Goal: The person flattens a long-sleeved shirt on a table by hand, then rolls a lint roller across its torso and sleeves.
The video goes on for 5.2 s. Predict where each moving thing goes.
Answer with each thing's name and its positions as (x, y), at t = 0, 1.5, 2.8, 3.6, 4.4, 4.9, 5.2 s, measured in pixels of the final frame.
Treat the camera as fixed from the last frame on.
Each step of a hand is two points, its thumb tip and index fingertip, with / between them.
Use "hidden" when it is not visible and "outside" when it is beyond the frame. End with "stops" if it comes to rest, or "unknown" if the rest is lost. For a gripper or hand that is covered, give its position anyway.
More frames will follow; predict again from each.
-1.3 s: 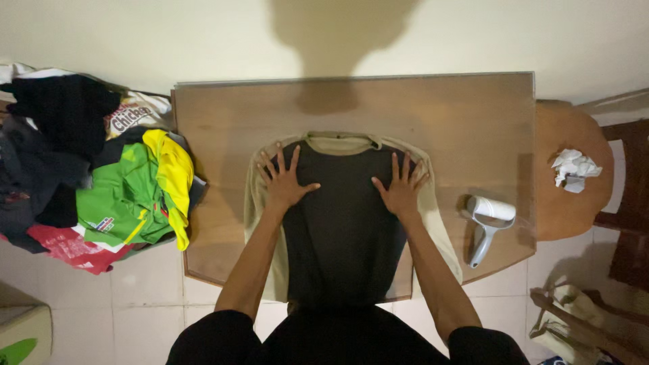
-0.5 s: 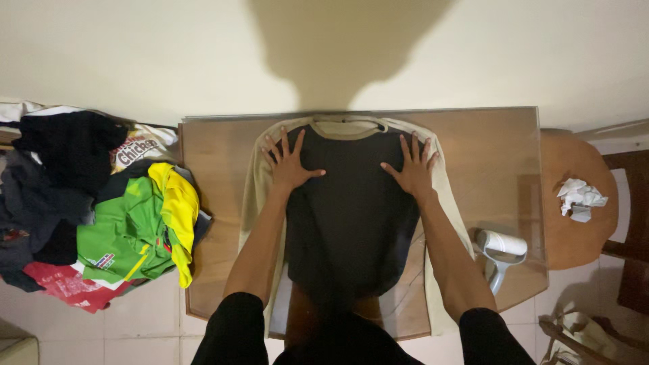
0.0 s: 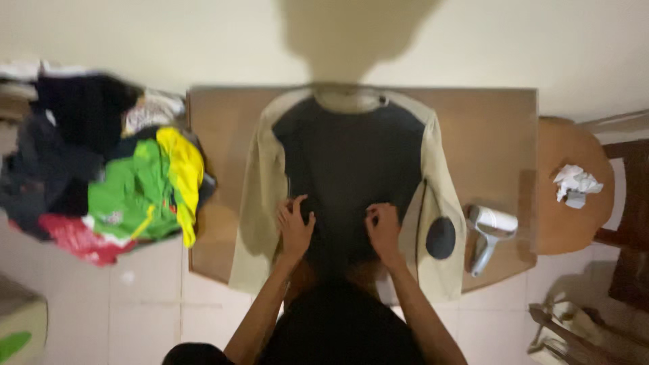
dark long-sleeved shirt with beige sleeves: (347, 180) (336, 205) (341, 218) (335, 206) (315, 213) (308, 210) (310, 214)
left hand: (312, 215)/(304, 198) (300, 294)/(297, 285) (277, 318)/(261, 307) (227, 297)/(217, 293) (175, 301)/(162, 253) (129, 244)/(146, 227) (38, 196)/(45, 187)
right hand: (368, 214)/(370, 210) (385, 272)/(386, 261) (405, 312)/(409, 306) (341, 299)/(356, 298) (190, 270)/(201, 253) (138, 271)/(145, 240) (251, 195)/(261, 174)

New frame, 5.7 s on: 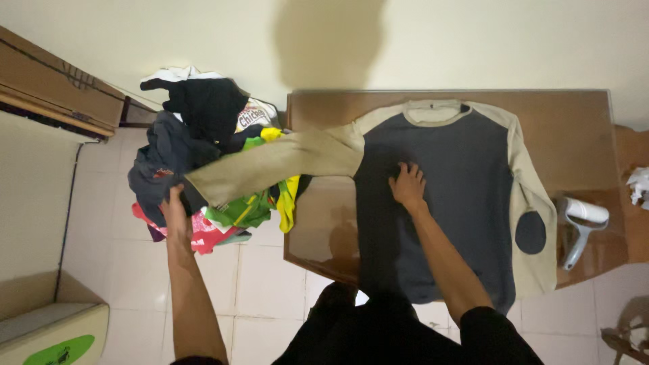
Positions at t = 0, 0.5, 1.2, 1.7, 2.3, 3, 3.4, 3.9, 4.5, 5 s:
dark long-sleeved shirt with beige sleeves: (434, 201) (442, 195) (437, 189) (439, 204) (432, 206) (433, 219) (436, 220) (423, 213) (418, 205) (436, 215)
left hand: (177, 186)/(180, 181) (188, 194)/(193, 194) (195, 190)/(165, 183) (274, 251)/(264, 245) (365, 307)/(349, 287) (341, 316)/(345, 303) (346, 324)/(352, 310) (341, 316)/(342, 301) (362, 307)/(364, 293) (402, 297)/(408, 286)
right hand: (390, 181)/(403, 164) (373, 135)/(382, 113) (410, 133)/(417, 122) (461, 242)/(473, 231) (462, 319)/(481, 307) (497, 326)/(506, 319) (512, 338)/(517, 327) (495, 323)/(506, 314) (517, 289)/(523, 292) (530, 298)/(534, 291)

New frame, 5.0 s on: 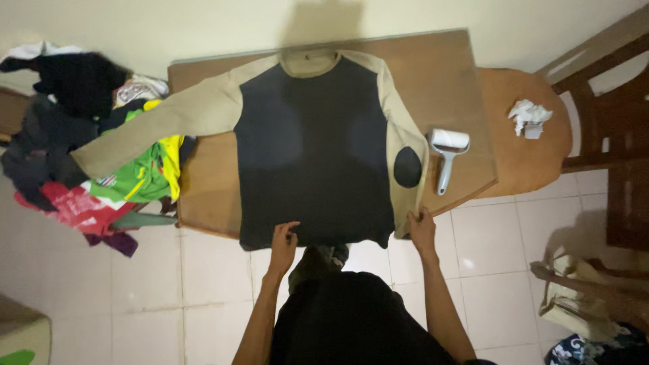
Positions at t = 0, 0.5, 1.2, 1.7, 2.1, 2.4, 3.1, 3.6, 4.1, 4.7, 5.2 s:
dark long-sleeved shirt with beige sleeves: (313, 152) (317, 148) (308, 144) (317, 136) (336, 127) (327, 130) (323, 131) (318, 134) (311, 135) (312, 131) (320, 132)
left hand: (294, 234)/(298, 223) (361, 192)/(368, 199) (370, 192)/(376, 180) (383, 198)/(378, 209) (378, 119)/(380, 116) (377, 85)/(383, 70) (389, 46)/(385, 43) (383, 61)/(374, 36) (370, 73)/(354, 56) (306, 86)/(292, 65) (275, 46)/(263, 36)
right hand: (410, 211)/(416, 205) (357, 217)/(357, 209) (399, 182)/(407, 180) (433, 178)/(433, 179) (544, 126)/(538, 125) (614, 99)/(612, 101) (586, 126)/(588, 129) (528, 136)/(534, 134) (452, 104)/(460, 84) (369, 95)/(372, 78) (342, 35)/(346, 30)

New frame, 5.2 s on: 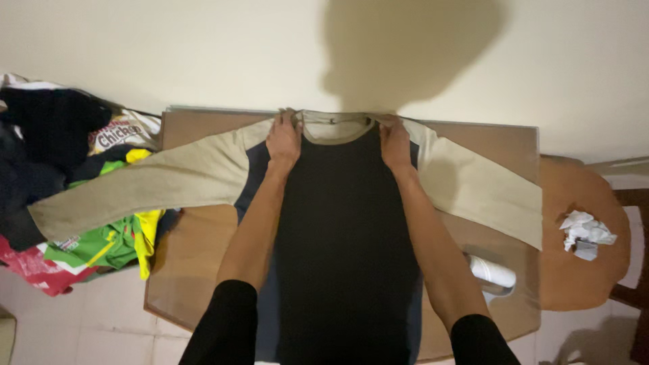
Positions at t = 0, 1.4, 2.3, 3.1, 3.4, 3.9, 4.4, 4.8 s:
dark long-sleeved shirt with beige sleeves: (335, 231) (338, 215) (337, 221) (331, 234) (330, 231) (330, 240) (327, 245) (325, 253)
left hand: (301, 123)/(290, 110) (330, 130)/(327, 113) (322, 180)/(318, 157) (260, 292)/(250, 272) (250, 314)/(239, 304) (255, 333)/(239, 316) (234, 352)/(235, 344) (239, 357)/(235, 350)
right hand: (381, 124)/(388, 117) (360, 134)/(370, 115) (361, 186)/(379, 165) (390, 309)/(407, 292) (401, 336)/(413, 327) (422, 337)/(426, 325) (409, 353)/(420, 342) (412, 360)/(414, 351)

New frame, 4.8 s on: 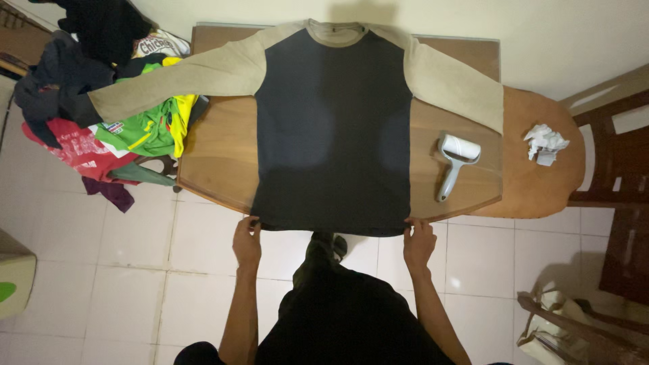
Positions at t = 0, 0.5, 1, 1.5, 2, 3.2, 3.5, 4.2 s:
lint roller with gray handle: (457, 160) (457, 160) (461, 157) (454, 174) (396, 233) (395, 212) (394, 195) (392, 183)
left hand: (258, 225)/(255, 218) (255, 223)/(254, 219) (294, 221)/(298, 210) (353, 239)/(355, 220) (359, 250)/(370, 226) (361, 242)/(376, 224) (360, 242)/(376, 225) (370, 185)/(394, 169)
right hand: (408, 229)/(410, 219) (409, 231)/(414, 226) (450, 169)/(471, 170) (444, 189)/(450, 186) (391, 245)/(397, 245) (390, 221)/(400, 219) (389, 203)/(397, 204) (386, 193)/(394, 194)

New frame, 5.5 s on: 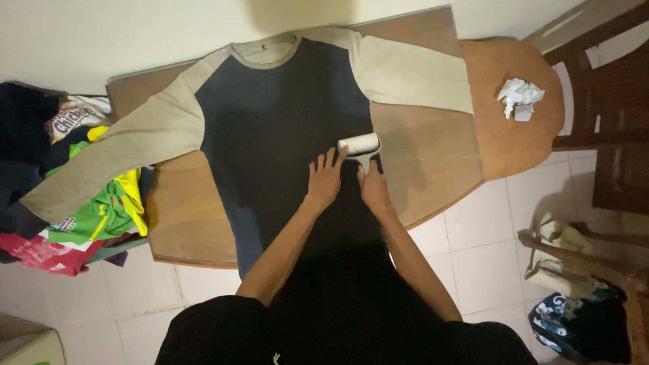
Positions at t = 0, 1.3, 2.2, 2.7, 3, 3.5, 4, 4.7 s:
lint roller with gray handle: (361, 156) (346, 96) (332, 71) (327, 46) (330, 56) (337, 82) (348, 116) (351, 124)
left hand: (336, 184)/(344, 150) (339, 169)/(330, 128) (339, 171)/(331, 128) (340, 172)/(331, 129) (340, 170)/(331, 127) (340, 170)/(332, 127) (341, 167)/(323, 121) (338, 173)/(323, 124)
right hand: (360, 168)/(370, 162) (344, 105)/(355, 104) (331, 80)/(342, 80) (326, 57)/(336, 59) (328, 68)/(339, 71) (336, 92)/(349, 91) (348, 125)/(360, 123) (352, 133)/(361, 133)

